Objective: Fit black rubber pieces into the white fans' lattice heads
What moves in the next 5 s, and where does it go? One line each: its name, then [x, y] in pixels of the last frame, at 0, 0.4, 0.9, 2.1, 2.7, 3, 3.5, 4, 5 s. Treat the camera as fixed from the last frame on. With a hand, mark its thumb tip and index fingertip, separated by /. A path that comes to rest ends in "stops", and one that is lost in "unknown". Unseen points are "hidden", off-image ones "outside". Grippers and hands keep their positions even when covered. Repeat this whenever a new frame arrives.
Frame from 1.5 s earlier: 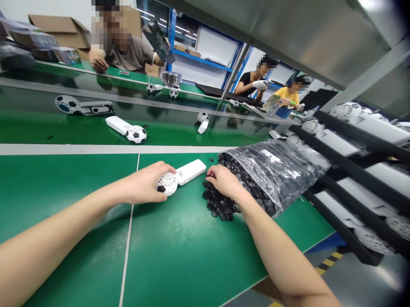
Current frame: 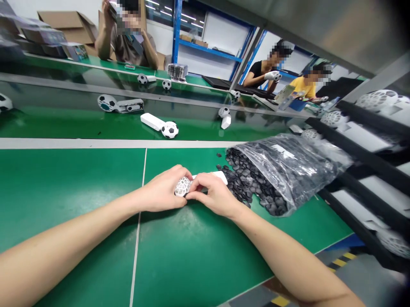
white handheld fan with soccer-ball head: [192, 182] [168, 160] [74, 106] [111, 115] stops
white handheld fan with soccer-ball head: hidden hidden hidden [136, 144] [142, 188] [156, 184] [169, 186] stops
black rubber piece: hidden hidden hidden hidden hidden [208, 169] [188, 190] [181, 190] [186, 190]
left hand: [186, 198]/[191, 183] [160, 180]/[163, 160] [91, 114]/[76, 102] [141, 167]/[146, 149] [174, 214]/[165, 191] [188, 191]/[171, 170] [190, 199]/[189, 164] [195, 201]/[190, 165] [193, 200]/[191, 169]
right hand: [185, 194]/[191, 195] [207, 171]/[208, 168] [222, 177]/[218, 173] [220, 173]/[217, 176] [219, 169]/[215, 170] [212, 170]/[208, 171] [198, 187]/[190, 189] [190, 190]/[183, 193] [189, 190]/[191, 168]

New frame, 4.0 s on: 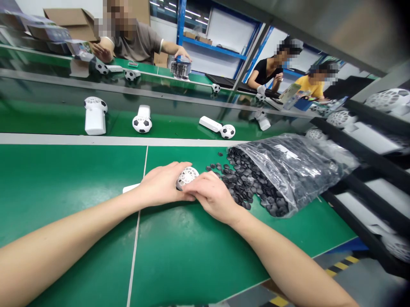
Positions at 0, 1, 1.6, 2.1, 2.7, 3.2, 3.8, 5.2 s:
white handheld fan with soccer-ball head: [170, 183] [172, 183] [177, 189] [167, 170] [167, 169] [167, 168] [172, 170] [184, 169]
black rubber piece: [182, 188] [187, 189] [187, 198] [175, 182] [173, 183] [175, 181] hidden hidden
black rubber piece: hidden hidden hidden [204, 170] [190, 184] [187, 184] [182, 189] [177, 187]
black rubber piece: hidden hidden hidden hidden hidden hidden [215, 167] [195, 187]
left hand: [196, 200]/[191, 164] [194, 199]/[193, 168] [187, 203]/[196, 176] [167, 176]/[190, 166] [186, 197]/[191, 166] [194, 193]/[191, 170] [185, 201]/[191, 173] [193, 199]/[197, 174]
right hand: [191, 189]/[183, 192] [190, 189]/[192, 167] [208, 166]/[205, 159] [206, 173]/[202, 171] [194, 184]/[191, 183] [190, 186]/[193, 182] [217, 166]/[218, 166] [197, 187]/[195, 188]

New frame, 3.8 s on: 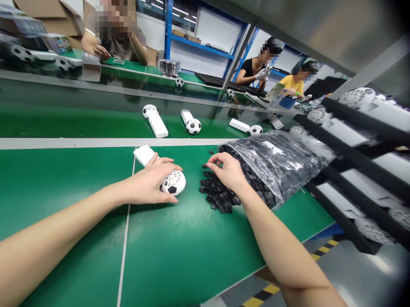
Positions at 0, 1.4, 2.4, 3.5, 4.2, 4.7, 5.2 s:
white handheld fan with soccer-ball head: [161, 171] [170, 169] [170, 169] [169, 172] [172, 171] [175, 170] [179, 172]
black rubber piece: [205, 165] [185, 186] hidden [183, 192] [180, 191] stops
left hand: [176, 200]/[181, 173] [184, 199]/[187, 173] [181, 196]/[186, 173] [183, 202]/[191, 178] [186, 197]/[192, 177] [186, 195]/[190, 174] [184, 196]/[191, 173]
right hand: [207, 164]/[208, 164] [187, 186]/[185, 187] [199, 227]/[190, 213] [185, 193]/[185, 191] [183, 192]/[187, 190] [183, 190]/[188, 188] [199, 164]/[200, 166]

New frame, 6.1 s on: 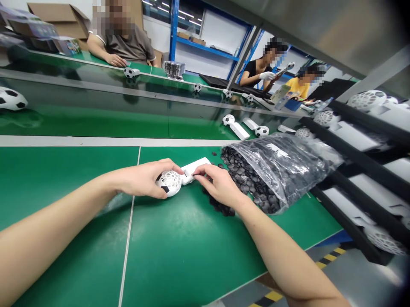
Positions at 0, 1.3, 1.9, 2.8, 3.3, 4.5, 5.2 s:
white handheld fan with soccer-ball head: [183, 176] [157, 143] [194, 121] stops
left hand: [169, 194]/[183, 175] [159, 156]/[155, 143] [150, 154]/[146, 140] [167, 153]/[168, 139] [176, 155]/[166, 141] [190, 215]/[198, 193] [190, 216]/[198, 192]
right hand: [196, 177]/[192, 177] [201, 169]/[201, 168] [202, 171]/[206, 161] [201, 174]/[198, 169] [201, 174]/[197, 169] [193, 178]/[189, 178] [192, 182]/[188, 182]

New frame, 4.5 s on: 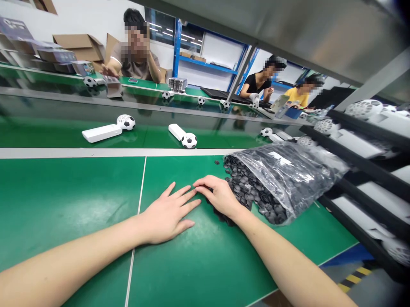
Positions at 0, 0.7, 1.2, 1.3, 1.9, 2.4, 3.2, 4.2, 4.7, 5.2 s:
white handheld fan with soccer-ball head: hidden hidden hidden hidden outside outside [121, 147] [173, 195] stops
black rubber piece: hidden hidden hidden hidden [208, 176] [207, 179] [205, 176] [186, 202] stops
left hand: [195, 225]/[202, 202] [195, 226]/[202, 201] [195, 225]/[201, 204] [195, 225]/[201, 203] [196, 228]/[201, 202] [84, 133]/[56, 118] [114, 165]/[110, 149] [194, 210]/[194, 183] stops
right hand: [197, 187]/[193, 187] [195, 191]/[192, 191] [212, 170]/[214, 162] [214, 170]/[212, 166] [210, 177]/[206, 175] [209, 185]/[206, 179] [207, 177]/[205, 179] [189, 203]/[190, 191] [187, 204]/[187, 179] [187, 204]/[188, 179]

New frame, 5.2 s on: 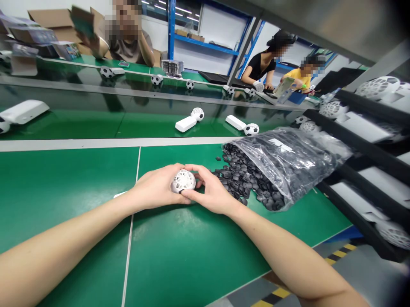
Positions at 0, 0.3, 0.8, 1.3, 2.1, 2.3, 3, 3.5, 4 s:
white handheld fan with soccer-ball head: [168, 185] [170, 185] [163, 172] [163, 171] [161, 171] [161, 170] [166, 171] [177, 171] [176, 169]
black rubber piece: [181, 191] [182, 190] [172, 184] [171, 183] [172, 184] [172, 184] hidden hidden hidden
black rubber piece: hidden hidden hidden hidden [186, 187] [184, 186] [182, 189] [172, 191] [174, 189]
left hand: [191, 200]/[188, 173] [188, 197]/[189, 172] [165, 177]/[187, 165] [163, 177]/[186, 165] [193, 197]/[185, 167] [193, 193]/[186, 170] [187, 199]/[189, 172] [178, 198]/[191, 173] [192, 198]/[191, 175]
right hand: [184, 194]/[184, 168] [188, 185]/[187, 168] [220, 170]/[219, 171] [216, 171]/[214, 171] [190, 186]/[185, 188] [188, 186]/[184, 182] [213, 161]/[212, 161] [211, 167]/[206, 164] [189, 189]/[189, 188]

